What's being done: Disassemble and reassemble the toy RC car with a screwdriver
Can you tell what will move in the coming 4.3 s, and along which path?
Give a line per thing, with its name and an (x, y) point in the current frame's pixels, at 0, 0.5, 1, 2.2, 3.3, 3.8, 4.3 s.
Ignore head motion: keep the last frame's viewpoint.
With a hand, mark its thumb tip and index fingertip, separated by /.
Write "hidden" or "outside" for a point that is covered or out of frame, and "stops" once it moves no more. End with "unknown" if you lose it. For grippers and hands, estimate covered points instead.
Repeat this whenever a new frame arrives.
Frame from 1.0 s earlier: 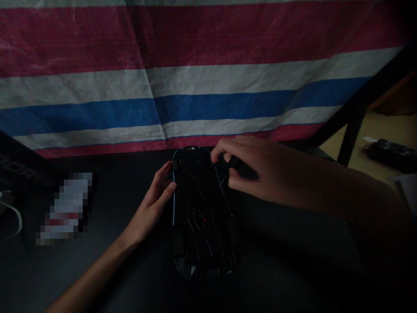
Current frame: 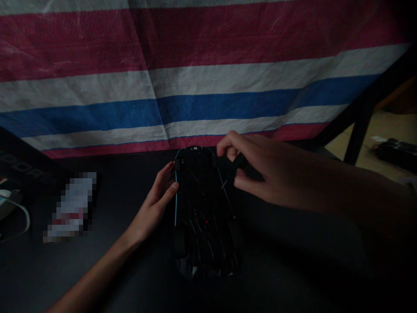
left hand: (179, 182)/(176, 162) (179, 182)/(176, 163) (179, 182)/(176, 162) (179, 183)/(176, 162) (179, 182)/(176, 162) (179, 182)/(176, 162) (190, 179)/(196, 161)
right hand: (231, 171)/(218, 159) (228, 175)/(218, 170) (231, 178)/(222, 174) (225, 166)/(222, 161) (228, 169)/(225, 165) (232, 173)/(222, 162) (231, 166)/(227, 162)

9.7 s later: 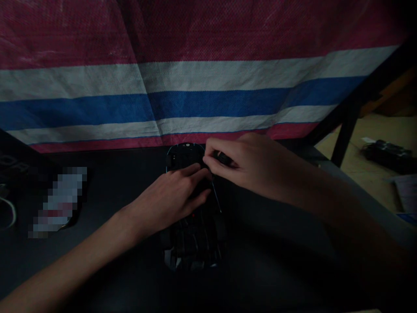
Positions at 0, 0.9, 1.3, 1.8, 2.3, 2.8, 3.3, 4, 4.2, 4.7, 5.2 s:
right hand: (211, 164)/(211, 165) (211, 170)/(206, 160) (214, 166)/(204, 157) (229, 166)/(218, 169) (230, 166)/(218, 178) (206, 154)/(196, 157) (215, 157)/(198, 149) (212, 171)/(208, 166) (214, 169)/(208, 166) (219, 166)/(207, 167) (220, 171)/(200, 149)

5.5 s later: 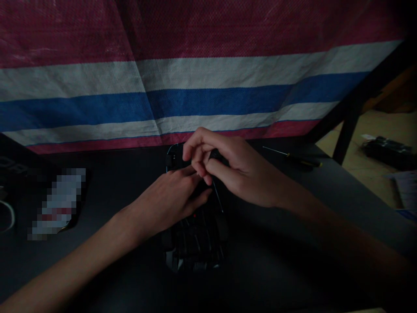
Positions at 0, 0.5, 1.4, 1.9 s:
black-handled screwdriver: (216, 158) (213, 154) (215, 157) (221, 149)
right hand: (204, 162)/(187, 163) (205, 155)/(200, 149) (221, 165)/(206, 156) (220, 152)/(221, 139)

